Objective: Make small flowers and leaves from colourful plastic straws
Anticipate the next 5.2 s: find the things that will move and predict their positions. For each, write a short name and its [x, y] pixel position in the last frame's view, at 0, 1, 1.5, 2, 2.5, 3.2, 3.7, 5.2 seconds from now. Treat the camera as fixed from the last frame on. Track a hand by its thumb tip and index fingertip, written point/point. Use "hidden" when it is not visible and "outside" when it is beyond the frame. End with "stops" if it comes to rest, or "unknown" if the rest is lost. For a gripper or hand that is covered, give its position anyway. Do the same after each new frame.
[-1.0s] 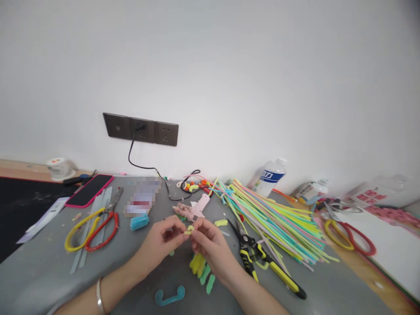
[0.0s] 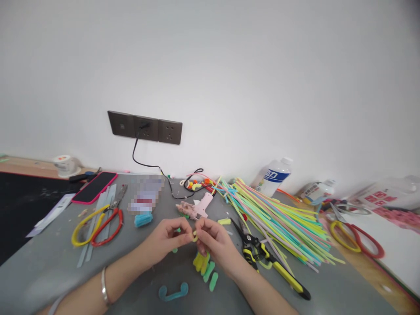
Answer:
left hand: [195, 235]/[189, 243] [195, 230]/[189, 241] [196, 236]/[188, 246] [192, 229]/[191, 226] [191, 229]/[192, 230] [190, 230]/[193, 232] [191, 231]/[192, 228] [192, 231]/[187, 236]
right hand: [196, 229]/[197, 236] [194, 229]/[196, 234] [191, 236]/[195, 242] [197, 225]/[200, 233] [194, 229]/[198, 234] [191, 231]/[195, 235] [190, 230]/[193, 232] [262, 289]/[266, 257]

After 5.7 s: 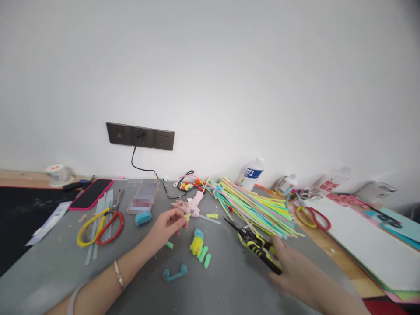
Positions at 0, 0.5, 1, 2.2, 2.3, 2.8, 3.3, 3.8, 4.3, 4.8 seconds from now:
small yellow pipe cleaner piece: [187, 217] [193, 226] [191, 230] [194, 236] [195, 236] [193, 229] [190, 224] [193, 250] [189, 275] [184, 270]
black and yellow shears: [253, 242] [226, 261] [220, 268] [221, 273] [222, 274] [237, 256] [240, 248] [244, 247] stops
left hand: [189, 218]/[185, 224] [194, 226]/[189, 232] [196, 229]/[188, 235] [198, 236]/[189, 242] [198, 236]/[190, 242] [197, 228]/[192, 235] [193, 221]/[186, 231] [196, 248]/[188, 254] [186, 273]/[178, 278] [169, 290]/[168, 283]
right hand: [275, 271]/[266, 256] [238, 302]/[217, 260] [238, 310]/[214, 260] [236, 314]/[215, 266] [234, 313]/[214, 265] [242, 287]/[234, 251] [242, 256]/[245, 238] [193, 255]/[194, 248] [186, 270]/[191, 283] [189, 271]/[188, 279]

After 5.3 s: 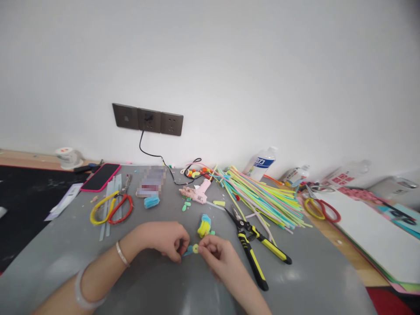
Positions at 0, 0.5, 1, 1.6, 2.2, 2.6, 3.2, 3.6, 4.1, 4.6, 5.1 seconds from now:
small yellow pipe cleaner piece: [196, 249] [202, 216] [195, 204] [197, 206] [198, 205] [199, 207] [199, 210] [198, 217] stops
blue pipe cleaner with curled ends: [188, 251] [187, 240] stops
left hand: [175, 262]/[180, 261] [201, 214]/[197, 218] [196, 200]/[191, 208] [201, 202]/[193, 212] [199, 201]/[192, 210] [201, 204]/[194, 213] [202, 206]/[197, 216] [203, 213]/[195, 219] [197, 208]/[198, 213] [195, 213]/[201, 213] [193, 211]/[199, 216]
right hand: [195, 245]/[199, 254] [203, 213]/[207, 219] [197, 202]/[199, 206] [198, 205]/[200, 209] [199, 205]/[201, 208] [200, 203]/[200, 209] [201, 207]/[203, 213] [199, 214]/[200, 219] [198, 207]/[204, 214] [199, 206]/[203, 213] [196, 209]/[202, 214]

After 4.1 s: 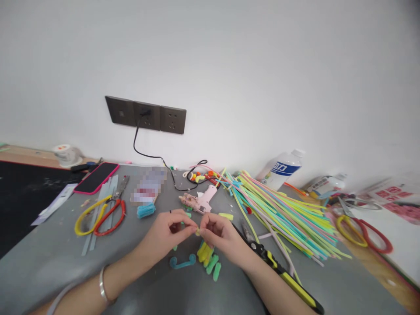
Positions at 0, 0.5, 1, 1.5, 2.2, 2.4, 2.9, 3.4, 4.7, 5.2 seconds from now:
left hand: [195, 227]/[197, 232] [193, 233]/[200, 233] [191, 230]/[198, 236] [191, 224]/[192, 232] [198, 228]/[186, 239] [196, 230]/[187, 240] [196, 230]/[187, 240] [197, 221]/[194, 237] [198, 228]/[191, 241] [195, 238]/[189, 249]
right hand: [196, 229]/[204, 235] [198, 228]/[204, 233] [194, 230]/[202, 235] [196, 227]/[199, 230] [194, 232]/[193, 232] [194, 233]/[193, 232] [194, 233]/[192, 234] [199, 228]/[199, 229] [198, 237]/[198, 233] [197, 238]/[198, 234]

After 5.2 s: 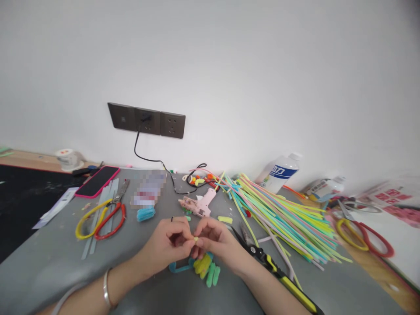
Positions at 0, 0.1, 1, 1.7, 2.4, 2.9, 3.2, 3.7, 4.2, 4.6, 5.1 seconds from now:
small yellow pipe cleaner piece: [196, 239] [196, 237] [197, 233] [192, 252] [191, 252] [191, 254] [194, 255] [201, 246] stops
blue pipe cleaner with curled ends: [182, 268] [182, 268] [182, 268] [182, 253] [181, 252] [181, 252] [185, 254] [185, 258] stops
left hand: [194, 241]/[188, 252] [195, 240]/[189, 250] [194, 246]/[184, 250] [178, 251]/[181, 254] [180, 251]/[182, 255] [180, 252]/[181, 254] [179, 253]/[180, 256] [185, 260]/[177, 259] stops
right hand: [196, 241]/[197, 237] [195, 239]/[197, 237] [196, 234]/[198, 235] [194, 255]/[192, 253] [194, 241]/[190, 246] [194, 253]/[188, 258] [200, 254]/[195, 255] [229, 201]/[225, 202] [229, 192]/[229, 185] [233, 185]/[232, 178] [225, 186]/[223, 186]

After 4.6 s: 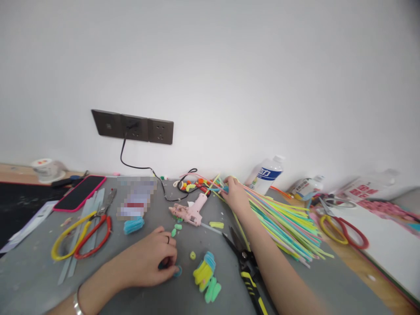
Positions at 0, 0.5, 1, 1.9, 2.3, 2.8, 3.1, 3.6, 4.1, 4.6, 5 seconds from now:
blue pipe cleaner with curled ends: [176, 270] [176, 270] [175, 270] [167, 272] stops
left hand: [177, 270]/[168, 272] [175, 271]/[169, 274] [175, 270]/[168, 273] [181, 228]/[179, 230] [177, 224]/[175, 228] [179, 232]/[180, 237] [181, 236]/[182, 239] [185, 230]/[181, 241] [185, 234]/[179, 242] stops
right hand: [224, 190]/[223, 183] [216, 191]/[214, 191] [213, 189]/[211, 191] [188, 229]/[186, 236] [177, 236]/[181, 228] [185, 226]/[187, 232] [186, 231]/[188, 232] [185, 238]/[188, 236] [188, 233]/[190, 234] [185, 237]/[188, 239] [184, 235]/[187, 238]

